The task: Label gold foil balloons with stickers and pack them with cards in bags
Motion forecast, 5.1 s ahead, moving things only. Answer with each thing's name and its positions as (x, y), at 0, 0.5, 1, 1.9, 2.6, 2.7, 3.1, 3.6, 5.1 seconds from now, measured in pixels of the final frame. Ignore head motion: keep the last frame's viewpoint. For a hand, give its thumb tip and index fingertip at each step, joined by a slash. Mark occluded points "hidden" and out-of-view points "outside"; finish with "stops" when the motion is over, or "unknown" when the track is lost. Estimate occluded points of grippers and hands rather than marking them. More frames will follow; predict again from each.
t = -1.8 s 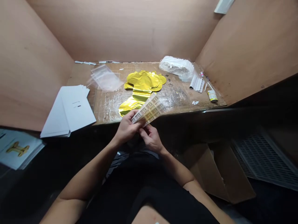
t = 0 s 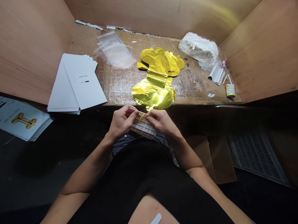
printed sticker sheet: (144, 125) (143, 126) (136, 123) (138, 114) (140, 120) (140, 120) (140, 118) (143, 119) (140, 122)
left hand: (139, 111)/(137, 113) (138, 108)/(134, 116) (139, 112)/(137, 114) (134, 100)/(134, 104) (137, 105)/(140, 105) (139, 106)/(141, 102) (139, 107)/(141, 101) (143, 105)/(146, 106) (139, 115)/(138, 117)
right hand: (146, 116)/(146, 120) (146, 115)/(143, 114) (150, 101)/(151, 104) (181, 61)/(181, 62) (150, 100)/(151, 104) (151, 102)/(154, 105) (151, 101)/(154, 103) (174, 63)/(175, 70) (152, 101)/(153, 104)

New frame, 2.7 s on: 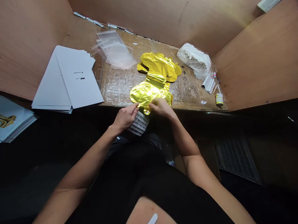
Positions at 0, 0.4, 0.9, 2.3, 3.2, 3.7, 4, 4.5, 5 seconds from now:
printed sticker sheet: (139, 123) (139, 121) (141, 122) (139, 124) (140, 121) (138, 120) (137, 123) (136, 123) (144, 120)
left hand: (138, 109)/(139, 105) (138, 109)/(140, 104) (142, 108)/(144, 109) (137, 118)/(135, 120) (138, 115)/(141, 114) (134, 106)/(133, 108) (133, 108)/(132, 112) (138, 115)/(136, 118) (142, 116)/(139, 119)
right hand: (149, 105)/(152, 109) (149, 105)/(152, 106) (174, 71)/(174, 77) (151, 104)/(152, 107) (173, 71)/(174, 76) (148, 111)/(145, 109) (147, 116)/(146, 117) (149, 103)/(152, 104) (148, 102)/(154, 106)

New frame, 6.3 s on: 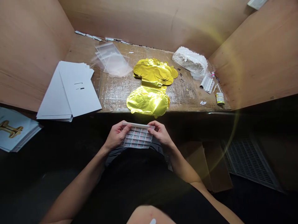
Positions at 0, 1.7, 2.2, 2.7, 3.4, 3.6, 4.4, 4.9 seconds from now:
printed sticker sheet: (138, 136) (166, 94) (164, 84) (164, 88) (164, 93) (156, 103) (174, 102) (163, 104)
curled sticker sheet: (208, 83) (216, 78) (195, 75) (186, 77) (173, 106) (169, 106) (183, 104) (179, 102)
left hand: (133, 126)/(131, 129) (168, 89)/(160, 91) (163, 79)/(163, 78) unknown
right hand: (147, 131)/(148, 129) (217, 79)/(216, 78) (201, 77)/(204, 77) (183, 89)/(181, 91) (155, 117)/(154, 116) (154, 120)/(153, 119) (179, 111)/(181, 113) (176, 115)/(183, 104)

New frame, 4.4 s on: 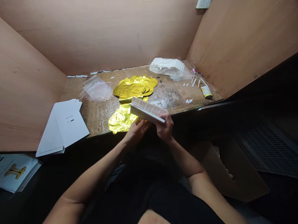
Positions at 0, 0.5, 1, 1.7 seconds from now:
printed sticker sheet: (147, 111) (139, 116) (162, 96) (158, 112)
curled sticker sheet: (149, 113) (147, 111) (164, 96) (159, 113)
left hand: (145, 121)/(147, 117) (143, 112)/(141, 110) (166, 105)/(164, 101) unknown
right hand: (154, 118)/(158, 119) (153, 123)/(158, 111) (164, 100)/(165, 97) (162, 113)/(162, 116)

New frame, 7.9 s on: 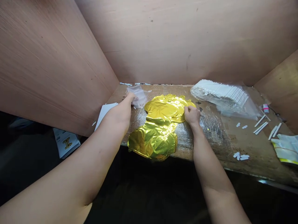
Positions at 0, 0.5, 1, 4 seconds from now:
bunch of clear plastic bags: hidden (124, 89) (130, 114) (131, 112)
right hand: (185, 108)/(184, 112) (185, 108)/(185, 112) (188, 105)/(187, 111) (257, 127)/(264, 126)

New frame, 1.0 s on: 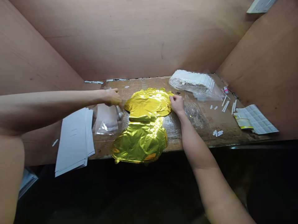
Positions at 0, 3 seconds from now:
left hand: (112, 102)/(115, 104) (152, 118)/(150, 112)
right hand: (170, 97)/(170, 102) (223, 105)/(227, 104)

